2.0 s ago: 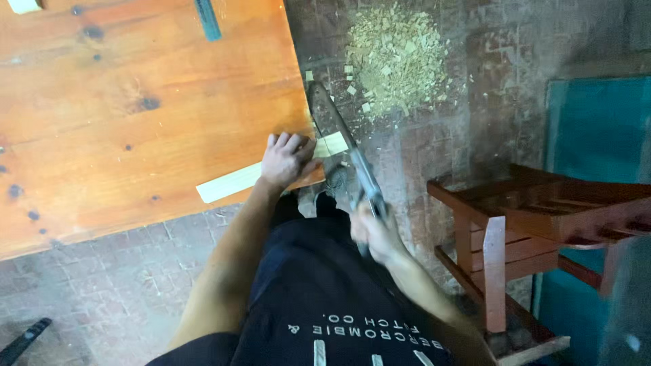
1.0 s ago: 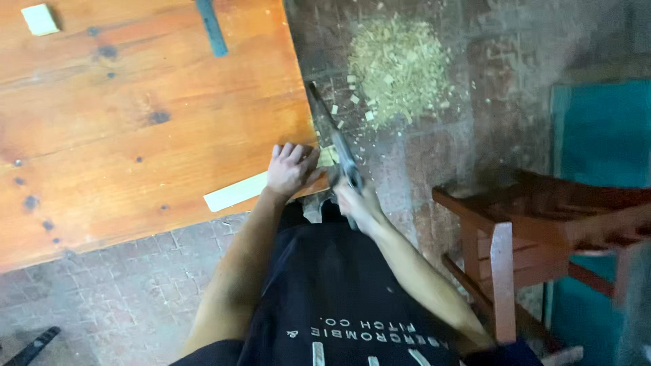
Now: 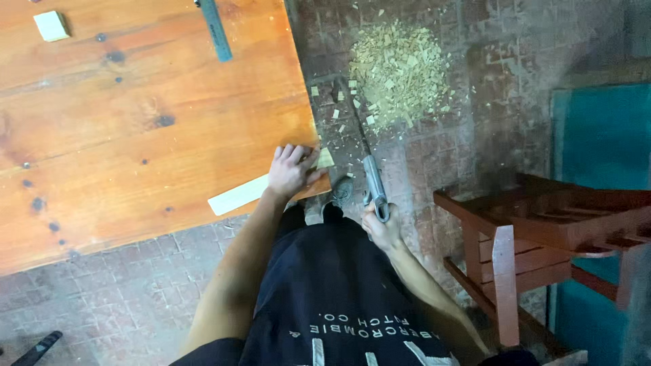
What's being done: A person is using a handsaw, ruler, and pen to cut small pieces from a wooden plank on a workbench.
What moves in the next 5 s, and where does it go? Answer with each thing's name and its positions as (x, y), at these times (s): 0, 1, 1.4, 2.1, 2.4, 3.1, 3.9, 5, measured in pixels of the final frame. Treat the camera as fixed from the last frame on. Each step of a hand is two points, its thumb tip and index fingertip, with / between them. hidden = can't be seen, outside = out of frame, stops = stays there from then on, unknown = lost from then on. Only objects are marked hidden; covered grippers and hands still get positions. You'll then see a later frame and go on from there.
hacksaw with grey metal handle: (364, 150) (248, 44) (243, 36) (251, 35) stops
thin pale wooden plank: (271, 182) (251, 178) (251, 179) (246, 179) (252, 176) stops
small square wooden piece: (336, 114) (336, 114) (336, 114) (336, 114) (336, 114) (336, 114) (359, 100) (428, 136)
left hand: (325, 168)/(319, 154) (274, 178)/(265, 158) (253, 175)/(241, 157) (291, 153)/(279, 134) (386, 148)/(379, 126) (352, 108)/(347, 111) (355, 103)/(353, 98) (427, 140)/(417, 135)
right hand: (363, 212)/(367, 213) (271, 144)/(284, 140) (260, 132)/(272, 126) (287, 152)/(283, 128) (384, 136)/(393, 131) (371, 115)/(374, 117) (378, 106)/(380, 109) (438, 131)/(436, 129)

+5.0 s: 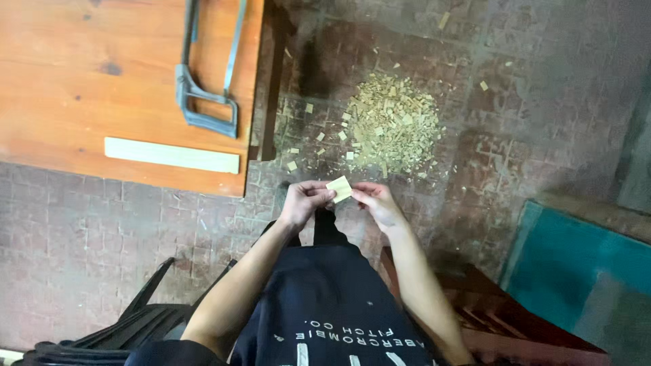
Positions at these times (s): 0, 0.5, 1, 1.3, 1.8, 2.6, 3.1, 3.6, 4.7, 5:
small square wooden piece: (340, 189) (260, 194) (186, 198) (173, 180) (130, 146) (22, 4) outside outside outside outside
left hand: (335, 192)/(332, 183) (250, 199)/(252, 196) (181, 209)/(182, 203) (160, 191)/(164, 185) (127, 151)/(133, 149) (20, 31)/(20, 37) outside outside (20, 3)/outside (36, 51)/(37, 54)
right hand: (350, 189)/(351, 186) (266, 194)/(273, 187) (182, 211)/(196, 197) (176, 196)/(190, 177) (129, 169)/(123, 125) (33, 27)/outside outside outside (70, 15)/(78, 4) (87, 67)/(89, 58)

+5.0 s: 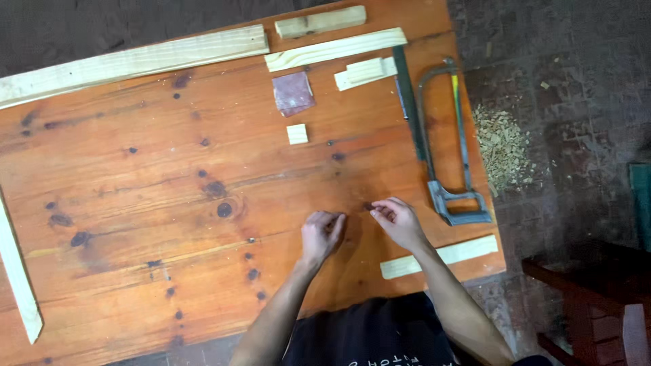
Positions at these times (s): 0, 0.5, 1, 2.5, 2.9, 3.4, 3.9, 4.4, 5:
hacksaw with grey metal handle: (450, 142) (450, 142) (450, 142) (451, 145) (497, 143) (599, 212) (634, 250) (618, 256) (609, 275)
thin pale wooden plank: (439, 257) (439, 257) (438, 258) (435, 258) (434, 256) (431, 256) (449, 248) (457, 251) (462, 250)
left hand: (343, 216)/(341, 218) (425, 250)/(434, 242) (469, 264)/(463, 254) (452, 227)/(440, 213) (469, 241)/(453, 228) (455, 270)/(451, 251) (470, 260)/(469, 244) (488, 262)/(493, 244) (501, 258)/(503, 240)
right hand: (374, 212)/(373, 204) (456, 249)/(454, 237) (503, 262)/(502, 256) (462, 226)/(460, 212) (509, 206)/(521, 210) (582, 270)/(595, 280) (616, 308)/(622, 319) (622, 316)/(627, 326) (611, 336)/(614, 341)

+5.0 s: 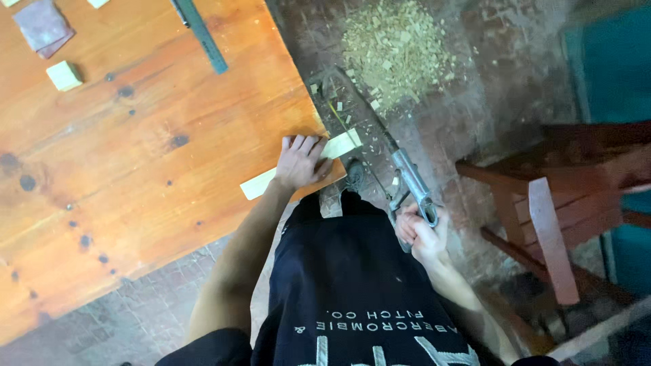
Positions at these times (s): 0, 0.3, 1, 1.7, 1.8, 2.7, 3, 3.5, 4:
hacksaw with grey metal handle: (384, 150) (371, 156) (381, 159) (380, 152) (377, 151) (368, 145) stops
right hand: (406, 215)/(407, 220) (386, 223)/(390, 231) (398, 219)/(405, 231) (394, 222)/(399, 234) (391, 224)/(395, 238) (386, 223)/(392, 238) (389, 218)/(394, 229) (390, 220)/(396, 234) (390, 221)/(397, 236)

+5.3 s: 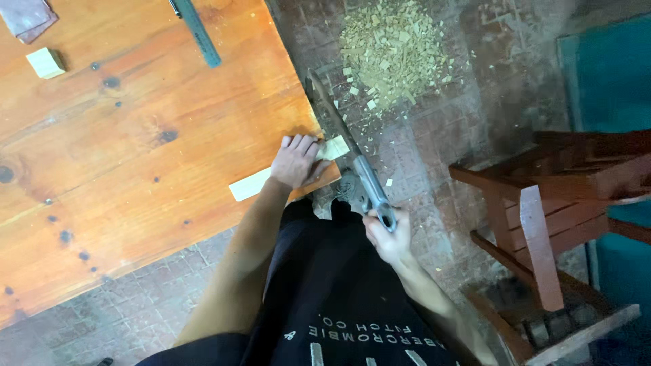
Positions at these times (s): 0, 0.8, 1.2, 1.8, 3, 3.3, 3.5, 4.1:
right hand: (364, 218)/(368, 234) (369, 231)/(372, 240) (376, 222)/(380, 230) (374, 219)/(378, 229) (374, 224)/(378, 233) (372, 223)/(376, 230) (375, 223)/(380, 233) (368, 222)/(375, 236)

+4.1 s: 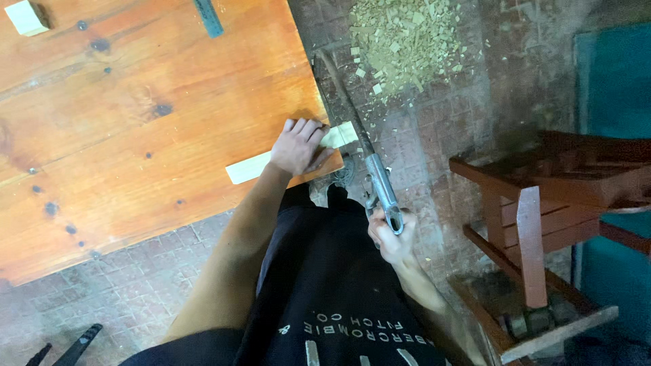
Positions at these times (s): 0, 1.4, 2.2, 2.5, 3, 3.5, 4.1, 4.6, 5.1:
right hand: (369, 219)/(374, 234) (371, 211)/(375, 220) (371, 213)/(376, 223) (368, 215)/(373, 227) (369, 215)/(376, 228) (372, 217)/(378, 232) (364, 219)/(368, 234) (363, 210)/(364, 219) (370, 202)/(368, 204)

